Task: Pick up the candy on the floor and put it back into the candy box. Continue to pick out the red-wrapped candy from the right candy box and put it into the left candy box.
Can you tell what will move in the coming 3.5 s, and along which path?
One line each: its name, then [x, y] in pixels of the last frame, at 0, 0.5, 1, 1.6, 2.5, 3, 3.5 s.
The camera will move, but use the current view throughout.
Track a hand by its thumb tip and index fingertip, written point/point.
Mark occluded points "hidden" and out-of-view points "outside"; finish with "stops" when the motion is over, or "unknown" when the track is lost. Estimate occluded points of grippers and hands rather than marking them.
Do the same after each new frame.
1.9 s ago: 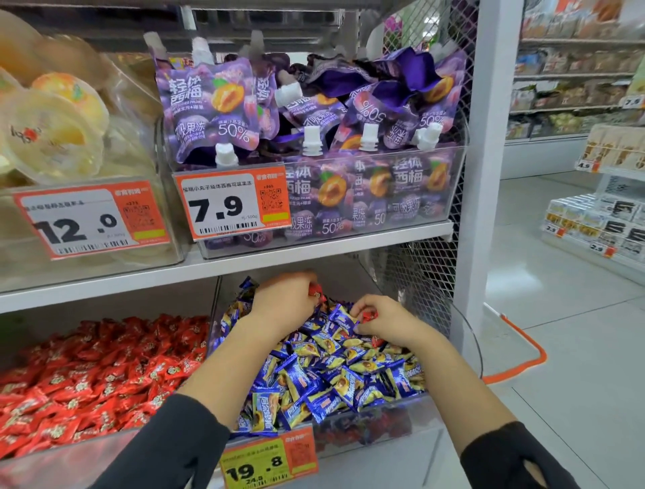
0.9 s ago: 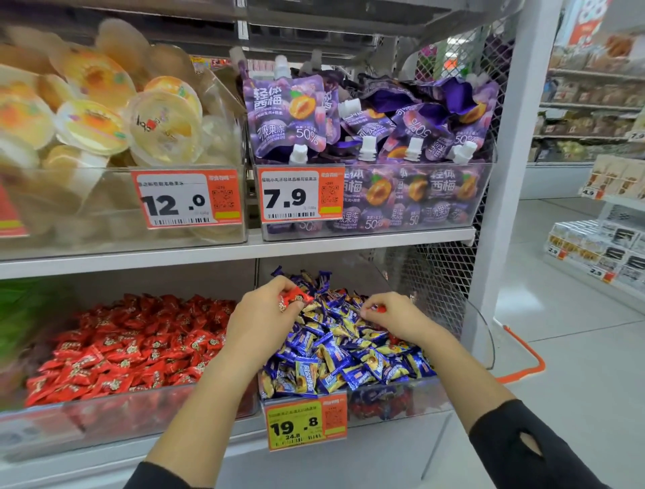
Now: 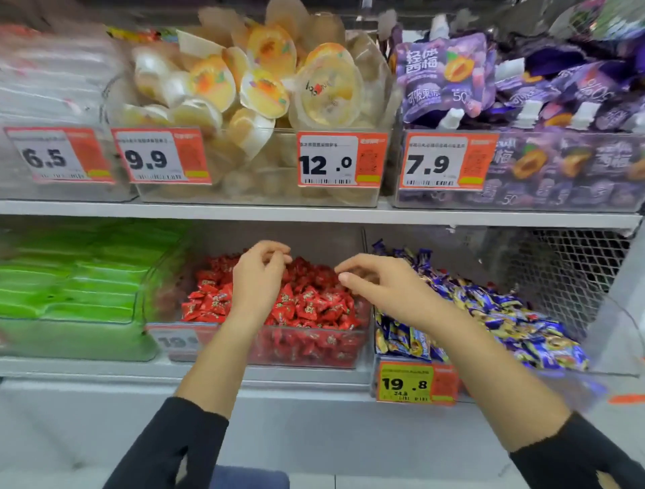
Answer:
clear bin of blue-wrapped candy: [484, 328] [484, 328] [484, 328] [484, 328] [484, 328] [470, 338] [472, 337]
left hand: [278, 256]/[291, 252] outside outside outside [510, 312]/[512, 303] [539, 375]/[567, 367] [491, 295]/[502, 289]
right hand: [338, 275]/[333, 273] outside outside outside/[388, 482] [607, 307]/[616, 290] [616, 324]/[609, 345] [616, 327]/[604, 344]

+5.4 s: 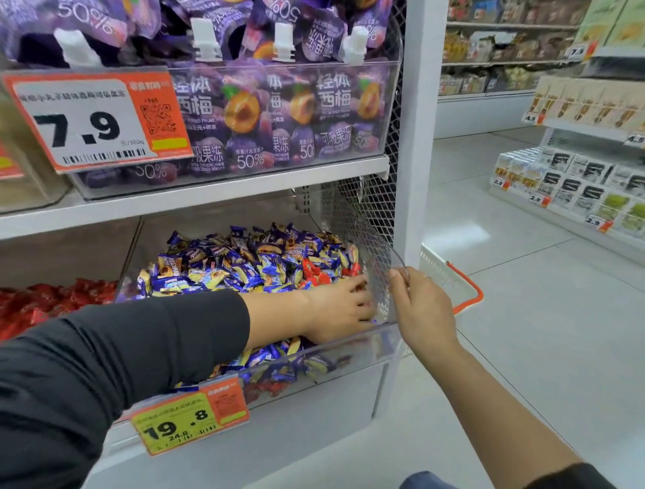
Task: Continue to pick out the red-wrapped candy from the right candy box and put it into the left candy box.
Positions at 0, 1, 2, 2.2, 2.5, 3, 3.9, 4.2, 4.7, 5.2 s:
clear bin of blue-wrapped candy: [267, 318] [261, 316] [263, 313] [265, 318] [260, 304] [264, 313] [235, 312] stops
handful of red-wrapped candies: hidden hidden hidden hidden hidden hidden [269, 267] [291, 241] [277, 270] [288, 265]
left hand: [358, 333]/[365, 311] [257, 285]/[266, 252] [285, 341]/[320, 288] [334, 296]/[327, 290] [374, 320]/[367, 301] [290, 267]/[290, 245] [210, 261]/[223, 262] [230, 315]/[232, 288] [237, 315]/[242, 281] [195, 295]/[209, 299]
right hand: [394, 269]/[393, 290] [394, 269]/[391, 288] [393, 268]/[392, 290] [394, 267]/[392, 289] [394, 268]/[391, 287] [392, 270]/[391, 289] [254, 271]/[258, 254] [281, 244]/[271, 246] [259, 283]/[260, 264] [284, 255]/[283, 258]

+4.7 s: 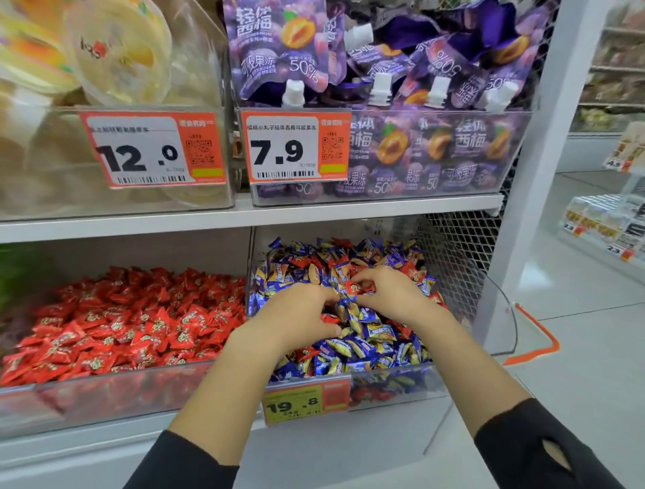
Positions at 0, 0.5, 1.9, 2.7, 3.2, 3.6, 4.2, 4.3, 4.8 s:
handful of red-wrapped candies: [329, 316] hidden hidden [333, 277] [368, 281] [357, 280] [145, 281] [149, 305] hidden
handful of red-wrapped candies: [365, 286] [379, 283] [393, 282] [421, 280] [421, 305] [422, 271] [204, 273] [198, 314] hidden
left hand: [340, 323]/[341, 293] [311, 298]/[318, 304] [315, 272]/[334, 255] [341, 285]/[334, 277] [373, 279]/[367, 272] [349, 284]/[347, 283] [175, 271]/[178, 276] [156, 264]/[170, 267] [282, 252]/[281, 245]
right hand: [352, 297]/[351, 279] [379, 274]/[377, 276] [382, 286]/[374, 260] [405, 298]/[413, 293] [404, 317]/[399, 310] [403, 273]/[416, 276] [169, 283]/[187, 278] [165, 277]/[186, 262] [374, 261]/[374, 261]

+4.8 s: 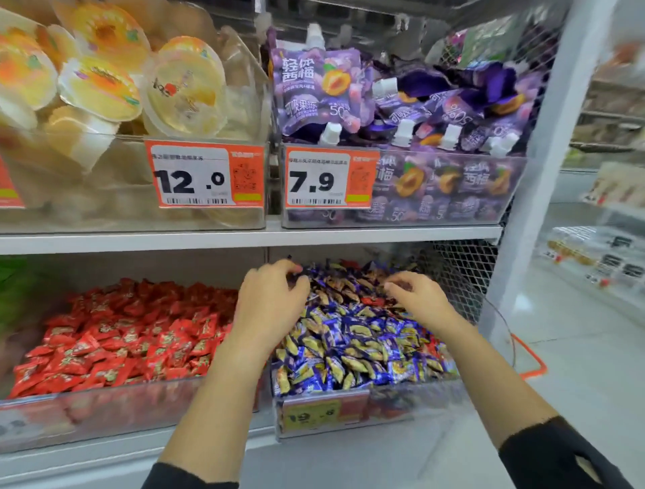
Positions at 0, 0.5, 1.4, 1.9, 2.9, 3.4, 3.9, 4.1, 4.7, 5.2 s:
handful of red-wrapped candies: hidden hidden hidden hidden [347, 323] hidden hidden hidden [350, 315] [361, 287]
handful of red-wrapped candies: hidden hidden hidden hidden [370, 318] [392, 314] [415, 310] [421, 306] [388, 326] [418, 297]
left hand: [303, 271]/[301, 264] [361, 322]/[339, 296] [327, 308]/[332, 295] [321, 287]/[333, 275] [364, 324]/[351, 311] [305, 285]/[308, 296] [328, 317]/[316, 302] [359, 298]/[341, 296] [352, 314]/[344, 307] [365, 287]/[365, 286]
right hand: [384, 282]/[383, 282] [410, 285]/[420, 298] [422, 307]/[424, 324] [378, 264]/[378, 273] [363, 329]/[367, 320] [388, 318]/[391, 324] [406, 302]/[425, 315] [396, 312]/[401, 320] [381, 338]/[370, 315] [397, 300]/[412, 307]

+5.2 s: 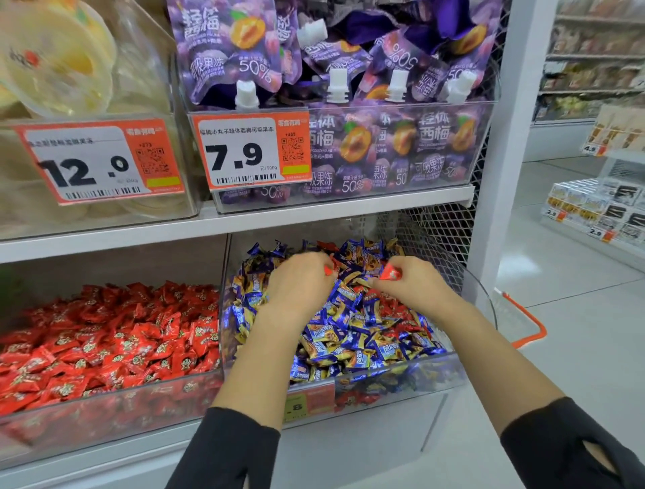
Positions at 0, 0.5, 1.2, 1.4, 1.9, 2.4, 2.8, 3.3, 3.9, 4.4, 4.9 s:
handful of red-wrapped candies: [329, 268] [307, 259] [319, 252] [301, 250] [116, 301] hidden hidden hidden hidden hidden hidden
handful of red-wrapped candies: [390, 272] [378, 293] [382, 269] [368, 263] [171, 289] hidden hidden hidden hidden hidden hidden
handful of red-wrapped candies: hidden hidden hidden hidden hidden hidden hidden hidden hidden [321, 316] [285, 283]
handful of red-wrapped candies: hidden hidden hidden hidden hidden hidden hidden hidden hidden [343, 317] [352, 301]
left hand: [331, 268]/[333, 266] [304, 257]/[302, 260] [329, 251]/[318, 249] [318, 244]/[306, 252] [137, 293]/[128, 307] [192, 274]/[197, 270] [342, 317]/[322, 285] [323, 295]/[315, 276] [288, 280]/[296, 260] [329, 313]/[331, 276] [288, 278]/[295, 275]
right hand: [368, 278]/[385, 284] [371, 306]/[358, 280] [365, 276]/[363, 273] [350, 265]/[349, 269] [142, 305]/[153, 282] [308, 278]/[303, 273] [390, 292]/[405, 304] [351, 250]/[349, 273] [335, 272]/[330, 274] [324, 337]/[324, 284] [336, 307]/[330, 304]

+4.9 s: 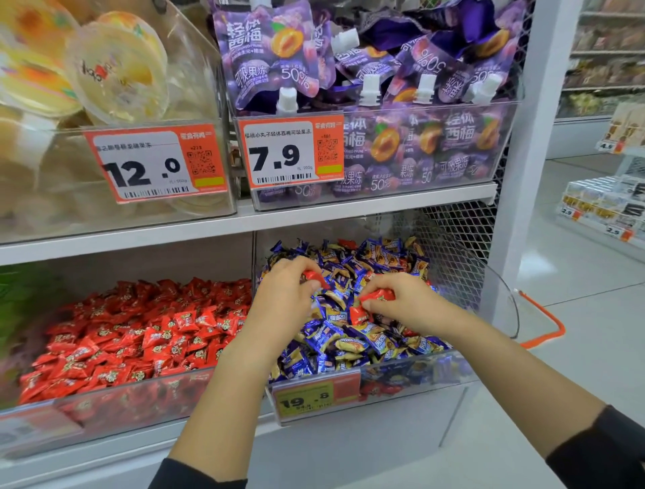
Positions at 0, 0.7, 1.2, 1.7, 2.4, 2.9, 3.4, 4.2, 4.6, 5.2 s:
handful of red-wrapped candies: [314, 278] [332, 269] [344, 264] [376, 276] [357, 272] [398, 334] hidden hidden [351, 255] [136, 302]
handful of red-wrapped candies: [377, 295] [415, 257] [411, 274] [386, 296] [420, 315] [424, 312] [434, 303] [422, 287] [407, 273] [186, 297]
left hand: [317, 274]/[324, 271] [286, 288]/[285, 286] [351, 259]/[339, 265] [364, 276]/[366, 276] [360, 271]/[361, 266] [410, 351]/[410, 331] [370, 311]/[353, 308] [349, 246]/[350, 232] [364, 256]/[362, 255] [143, 257]/[150, 270]
right hand: [361, 302]/[356, 299] [413, 254]/[420, 258] [391, 279]/[414, 289] [381, 302]/[384, 303] [414, 331]/[425, 329] [419, 324]/[440, 319] [427, 315]/[443, 315] [412, 293]/[417, 295] [390, 280]/[390, 282] [160, 311]/[168, 280]

